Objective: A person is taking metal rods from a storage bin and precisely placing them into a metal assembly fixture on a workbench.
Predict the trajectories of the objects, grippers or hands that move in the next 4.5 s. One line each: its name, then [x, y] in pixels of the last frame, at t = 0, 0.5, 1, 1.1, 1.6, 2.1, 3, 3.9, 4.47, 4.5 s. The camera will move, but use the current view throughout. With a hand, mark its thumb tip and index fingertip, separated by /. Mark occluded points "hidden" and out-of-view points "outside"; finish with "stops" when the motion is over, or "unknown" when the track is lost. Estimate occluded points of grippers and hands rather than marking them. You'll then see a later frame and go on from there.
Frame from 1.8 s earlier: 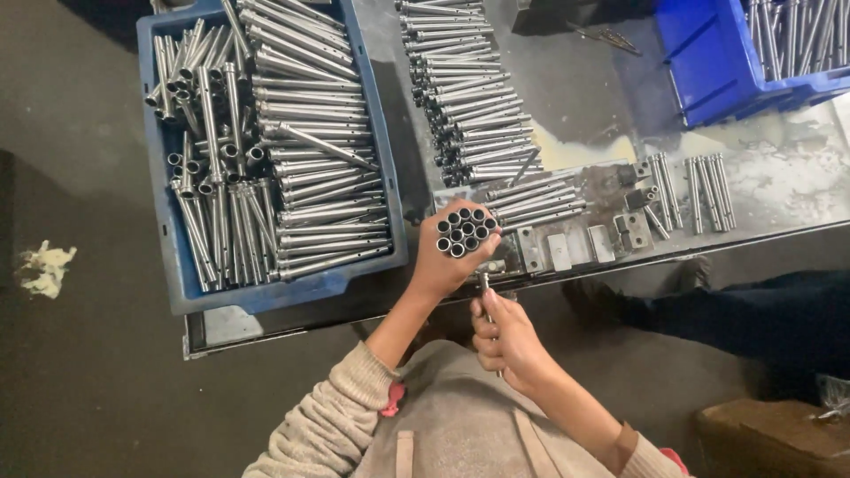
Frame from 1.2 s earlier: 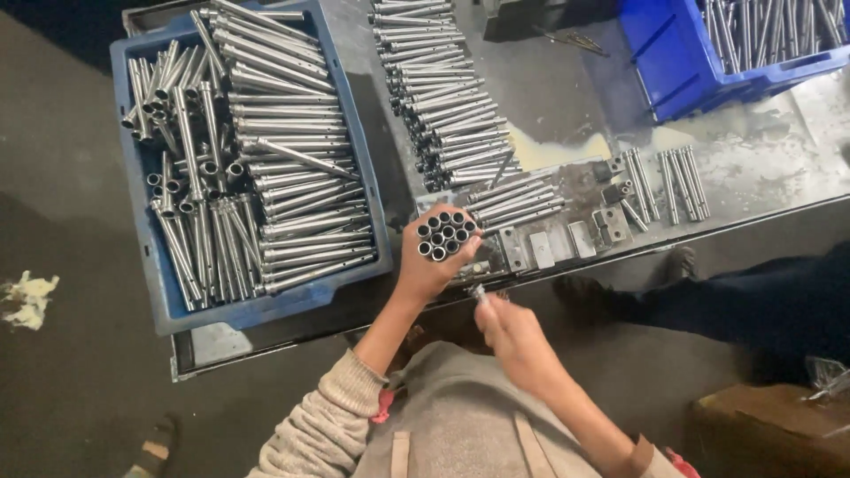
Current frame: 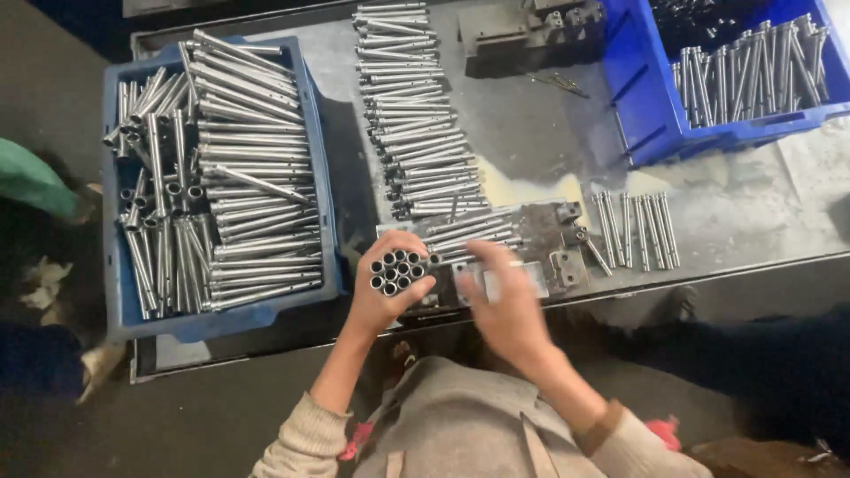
bundle of steel tubes: [397, 271] [378, 260] [381, 258] [379, 260] [391, 261] [390, 262] stops
steel tube: hidden [420, 357] [442, 354] [437, 356] [518, 297] [632, 225] hidden hidden hidden hidden
steel tube: hidden hidden hidden hidden hidden hidden [417, 354] [468, 354] [517, 297] [516, 303]
left hand: [439, 278]/[423, 258] [412, 265]/[405, 256] [413, 265]/[407, 254] [412, 264]/[406, 255] [427, 262]/[419, 254] [428, 262]/[416, 253] [415, 271]/[411, 257] [416, 263]/[414, 260] [424, 261]/[417, 255] [423, 261]/[417, 255]
right hand: [460, 276]/[466, 244] [419, 316]/[406, 341] [436, 312]/[426, 336] [427, 324]/[420, 350] [484, 299]/[488, 296] [618, 219]/[628, 203] [416, 318]/[401, 343] [445, 343]/[443, 336] [480, 307]/[488, 306] [480, 310]/[489, 309]

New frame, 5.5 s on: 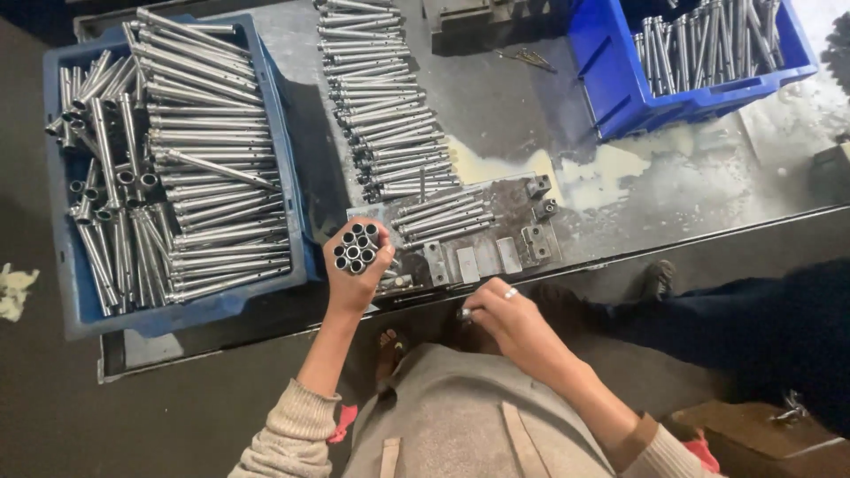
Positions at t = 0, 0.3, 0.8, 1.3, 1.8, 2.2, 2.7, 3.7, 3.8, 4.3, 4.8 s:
steel tube: [494, 315] [516, 299] [533, 297] [508, 275] [494, 270] [494, 272] [602, 189] stops
steel tube: hidden hidden hidden hidden hidden hidden hidden [407, 339] [408, 339] [450, 332] [498, 285]
right hand: [473, 310]/[469, 310] [542, 287]/[493, 314] [485, 293]/[528, 320] [475, 275]/[470, 272] [457, 282]/[463, 276] [457, 282]/[462, 275] [593, 186]/[601, 169] [390, 302]/[378, 326] [391, 297]/[379, 323] [428, 321]/[421, 315] [462, 290]/[469, 285]

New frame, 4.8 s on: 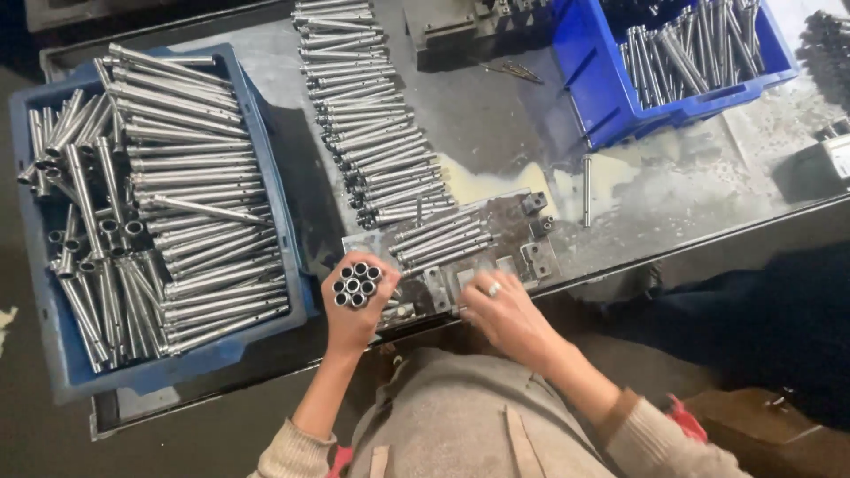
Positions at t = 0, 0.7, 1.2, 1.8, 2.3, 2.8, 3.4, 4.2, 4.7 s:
bundle of steel tubes: [356, 284] [345, 282] [355, 284] [366, 287] [359, 281] [358, 282] [335, 287] [355, 284] [366, 283]
steel tube: [498, 303] [664, 80] stops
steel tube: hidden [442, 321] [409, 363] [490, 289] [499, 286] [558, 241] [570, 215] stops
steel tube: hidden hidden hidden hidden hidden hidden [429, 334] [422, 364] [486, 294]
left hand: [398, 270]/[389, 270] [387, 269]/[374, 278] [397, 278]/[381, 283] [408, 283]/[387, 276] [393, 269]/[392, 270] [392, 270]/[393, 271] [366, 272]/[376, 285] [390, 272]/[389, 271] [411, 270]/[407, 271]
right hand: [463, 312]/[469, 307] [438, 301]/[420, 322] [394, 332]/[385, 359] [463, 294]/[459, 282] [466, 295]/[466, 289] [531, 242]/[526, 230] [421, 316]/[406, 335] [411, 319]/[407, 348] [462, 304]/[454, 297]

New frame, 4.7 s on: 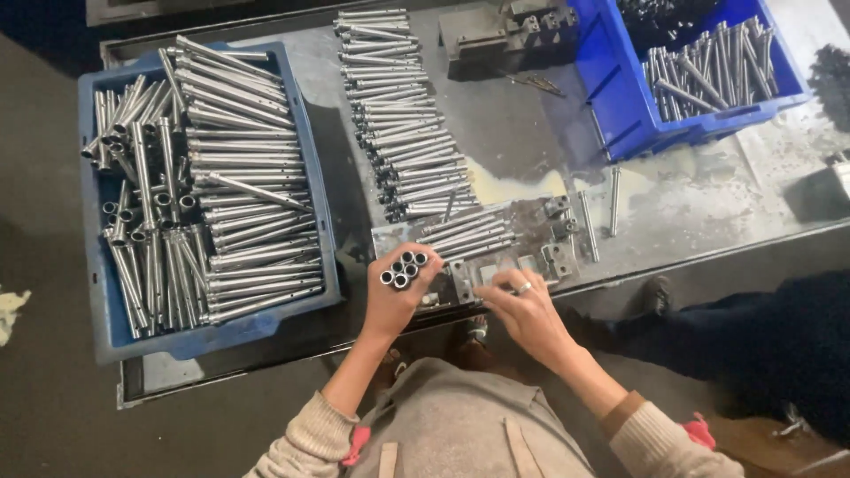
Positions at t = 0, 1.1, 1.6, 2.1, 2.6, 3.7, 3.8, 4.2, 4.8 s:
bundle of steel tubes: [404, 268] [386, 267] [386, 265] [391, 270] [388, 264] [389, 267] [387, 268] [387, 275] [399, 276]
steel tube: hidden [441, 349] [451, 345] [518, 289] [531, 314] [610, 224] stops
steel tube: hidden hidden hidden hidden hidden [430, 354] [429, 355] [439, 361] [514, 274]
left hand: [447, 258]/[444, 259] [415, 256]/[424, 250] [415, 253]/[424, 242] [420, 257]/[426, 240] [417, 253]/[422, 236] [413, 257]/[421, 246] [411, 257]/[421, 245] [399, 268]/[428, 255] [403, 261]/[435, 251]
right hand: [488, 299]/[480, 292] [428, 319]/[420, 345] [440, 323]/[427, 344] [494, 289]/[491, 276] [503, 322]/[500, 314] [418, 319]/[408, 343] [417, 318]/[406, 343] [412, 345]/[427, 371] [482, 285]/[483, 279]

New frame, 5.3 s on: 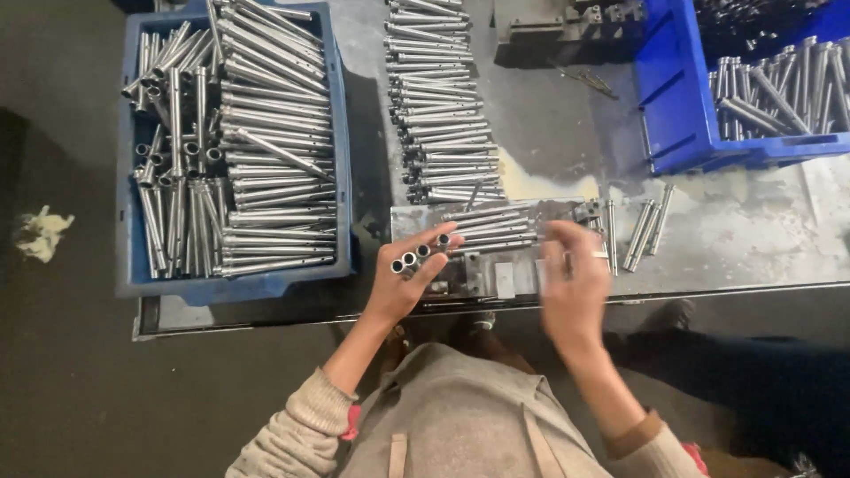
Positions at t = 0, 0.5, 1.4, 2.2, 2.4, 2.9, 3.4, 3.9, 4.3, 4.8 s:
bundle of steel tubes: [420, 254] [389, 252] [392, 251] [396, 249] [395, 246] [397, 250] [395, 253] [386, 254] [391, 253] [398, 249]
steel tube: hidden [427, 341] [402, 358] [421, 342] [420, 343] [518, 228] hidden hidden hidden hidden
left hand: [449, 254]/[454, 220] [415, 240]/[430, 216] [404, 248]/[428, 224] [409, 248]/[440, 227] [406, 249]/[437, 223] [422, 241]/[438, 227] [388, 246]/[432, 226] [394, 243]/[433, 247] [392, 244]/[429, 252] [398, 243]/[437, 248]
right hand: [549, 242]/[548, 224] [427, 303]/[410, 325] [385, 330]/[389, 361] [419, 302]/[405, 324] [419, 305]/[405, 325] [508, 217]/[501, 219] [497, 161]/[489, 165] [430, 312]/[419, 334] [421, 302]/[409, 324] [423, 303]/[408, 325]

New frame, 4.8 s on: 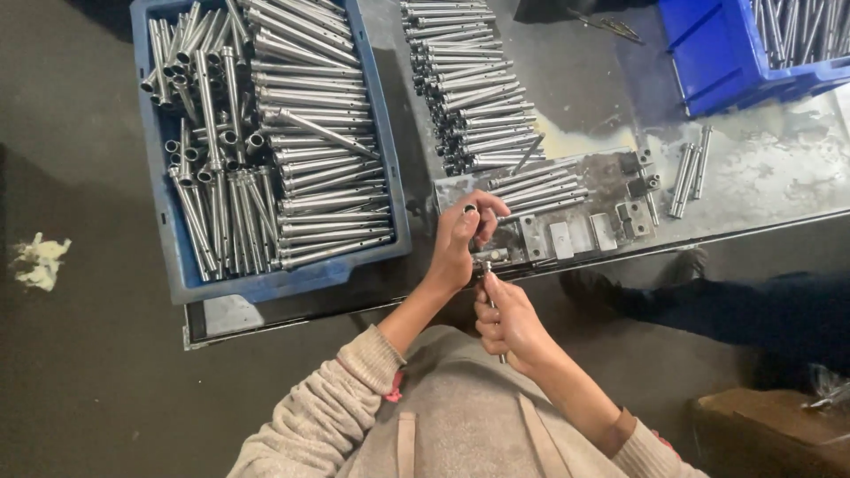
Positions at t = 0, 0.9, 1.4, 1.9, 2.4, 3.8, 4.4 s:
bundle of steel tubes: [471, 216] [483, 216] [501, 213] hidden hidden hidden hidden
steel tube: [495, 312] [586, 250] [673, 178] [666, 187] stops
steel tube: hidden hidden hidden [508, 299] [509, 306] [585, 241] [663, 216]
left hand: [475, 209]/[508, 212] [480, 213]/[505, 192] [487, 225]/[500, 173] [467, 212]/[510, 197] [470, 211]/[512, 204] [475, 213]/[514, 224] [470, 213]/[511, 228]
right hand: [490, 272]/[478, 297] [557, 260]/[558, 255] [677, 175]/[684, 157] [511, 265]/[485, 287] [506, 274]/[490, 296] [558, 247]/[551, 241] [643, 211]/[638, 198]

